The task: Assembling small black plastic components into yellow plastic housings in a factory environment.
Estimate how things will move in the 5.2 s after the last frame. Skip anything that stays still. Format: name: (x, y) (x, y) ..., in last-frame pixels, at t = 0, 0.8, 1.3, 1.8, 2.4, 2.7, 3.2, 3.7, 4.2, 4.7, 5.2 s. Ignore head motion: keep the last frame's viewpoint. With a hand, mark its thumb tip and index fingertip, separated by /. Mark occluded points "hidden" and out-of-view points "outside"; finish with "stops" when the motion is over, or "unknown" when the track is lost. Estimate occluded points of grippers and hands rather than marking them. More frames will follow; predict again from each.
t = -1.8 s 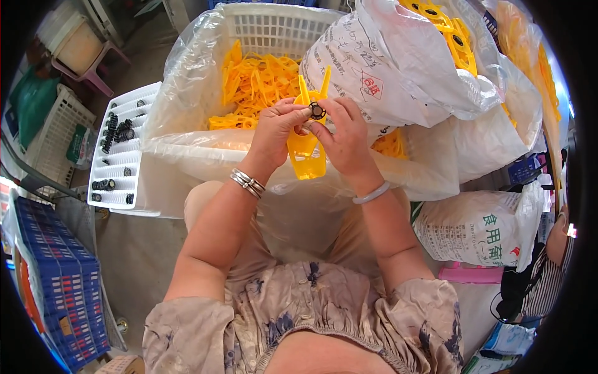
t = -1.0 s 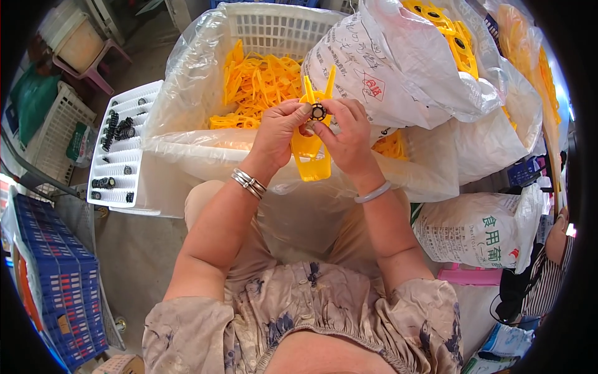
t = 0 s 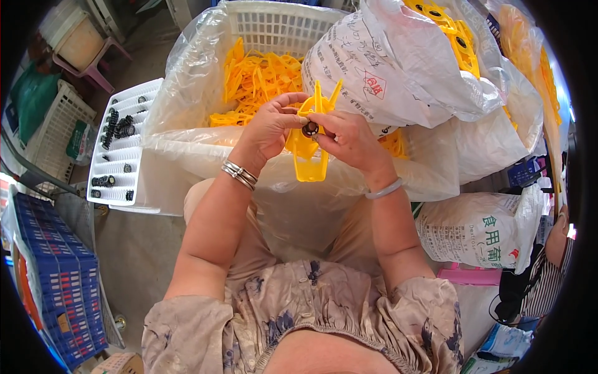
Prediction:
yellow plastic housing: (310, 145) (303, 140) (303, 142) (303, 138) (304, 136) (306, 133) (306, 132) (306, 133) (306, 131) (305, 131) (309, 126)
yellow plastic housing: (311, 108) (311, 104) (313, 104) (310, 100) (309, 98) (307, 96) (309, 96) (310, 96) (309, 95) (306, 99) (302, 95)
small black plastic ring: (310, 128) (313, 122) (311, 127) (309, 121) (309, 122) (312, 117) stops
left hand: (305, 117)/(307, 97) (302, 102)/(300, 99) (302, 104)/(303, 99) (301, 102)/(298, 95) (305, 106)/(301, 95) (303, 101)/(300, 93) (305, 104)/(300, 89) (304, 106)/(302, 85) (301, 103)/(296, 80) (312, 115)/(306, 81) (301, 112)/(294, 70)
right hand: (319, 138)/(313, 119) (321, 132)/(316, 113) (317, 136)/(313, 120) (312, 132)/(314, 110) (312, 131)/(314, 117) (319, 124)/(318, 111) (316, 125)/(317, 114) (316, 127)/(318, 115) (314, 124)/(315, 114) (314, 125)/(317, 117) (334, 103)/(333, 99)

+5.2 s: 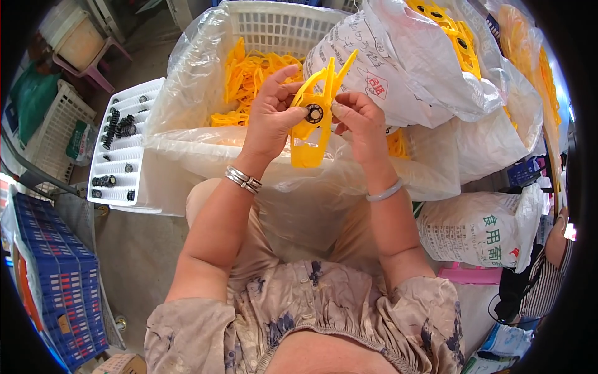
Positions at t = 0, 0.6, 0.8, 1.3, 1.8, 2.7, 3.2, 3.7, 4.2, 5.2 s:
yellow plastic housing: (312, 125) (313, 125) (315, 125) (314, 119) (316, 120) (318, 121) (319, 121) (321, 120) (323, 117) (322, 113)
small black plastic ring: (314, 114) (315, 114) (316, 115) (313, 107) (318, 108) (321, 113) (321, 111) (321, 108) (325, 106) (323, 103)
left hand: (304, 111)/(297, 70) (303, 111)/(294, 67) (308, 115)/(302, 69) (306, 113)/(295, 67) (309, 113)/(302, 70) (308, 121)/(305, 71) (312, 116)/(298, 66) (310, 112)/(304, 70) (310, 109)/(314, 97) (315, 111)/(311, 105)
right hand: (337, 103)/(336, 99) (326, 114)/(320, 110) (330, 114)/(322, 109) (332, 111)/(337, 98) (327, 117)/(330, 108) (328, 121)/(332, 113) (335, 112)/(338, 102) (336, 112)/(329, 103) stops

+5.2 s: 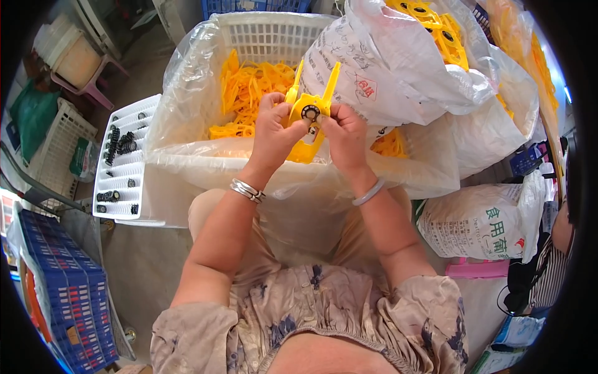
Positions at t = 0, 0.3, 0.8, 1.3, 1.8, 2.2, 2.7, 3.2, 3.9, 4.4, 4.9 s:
yellow plastic housing: (309, 123) (303, 134) (425, 54) hidden hidden hidden hidden hidden hidden hidden hidden
yellow plastic housing: (292, 99) (290, 107) (270, 100) (249, 101) (174, 89) (145, 108) (130, 119) (115, 130) (117, 130) (122, 127) (114, 130)
small black plastic ring: (310, 113) (302, 125) (435, 47) hidden hidden hidden hidden hidden hidden hidden hidden
stack of black plastic rings: hidden hidden hidden hidden (107, 205) (107, 205) (107, 205) (108, 201) (114, 192) (119, 189) (122, 147)
left hand: (302, 122)/(298, 116) (303, 136)/(300, 121) (251, 101)/(248, 80) (228, 97)/(232, 82) (176, 102)/(168, 93) (165, 113)/(138, 109) (147, 121)/(128, 120) (131, 127)/(112, 131) (132, 129)/(117, 130) (137, 125)/(123, 129) (132, 133)/(108, 132)
right hand: (323, 117)/(319, 112) (317, 129)/(314, 123) (454, 60)/(449, 63) (297, 86)/(293, 83) (194, 89)/(193, 90) (137, 191)/(131, 191) (145, 203)/(135, 205) (117, 205)/(123, 187) (123, 192)/(127, 181) (132, 184)/(131, 177) (143, 127)/(133, 132)

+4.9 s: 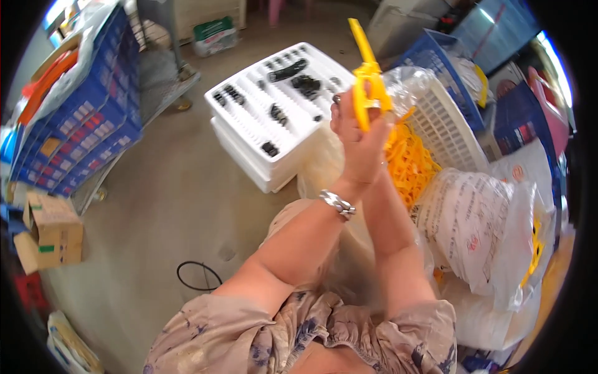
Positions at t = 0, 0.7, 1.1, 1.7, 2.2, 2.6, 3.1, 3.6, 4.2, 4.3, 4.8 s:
yellow plastic housing: (370, 93) (445, 192) (451, 219) (448, 225) (448, 222) (448, 227) (443, 243) stops
stack of black plastic rings: (336, 99) (457, 241) (454, 263) (460, 259) (463, 261) stops
small black plastic ring: hidden (452, 221) (449, 240) (449, 244) (449, 239) (451, 244) (456, 242) (451, 242) (452, 236) stops
left hand: (384, 120)/(359, 84) (442, 212)/(453, 183) (446, 237)/(459, 211) (448, 238)/(454, 218) (445, 237)/(456, 216) (451, 227)/(455, 219) (445, 228)/(444, 239) (449, 244)/(453, 240) (451, 232)/(454, 234) stops
right hand: (357, 104)/(345, 96) (459, 218)/(456, 214) (457, 241)/(452, 237) (439, 245)/(455, 237) (444, 249)/(455, 239) (445, 251)/(458, 244) (451, 249)/(461, 243) (446, 248)/(458, 244) (455, 248)/(461, 239) (454, 248)/(456, 238) (451, 248)/(462, 238)

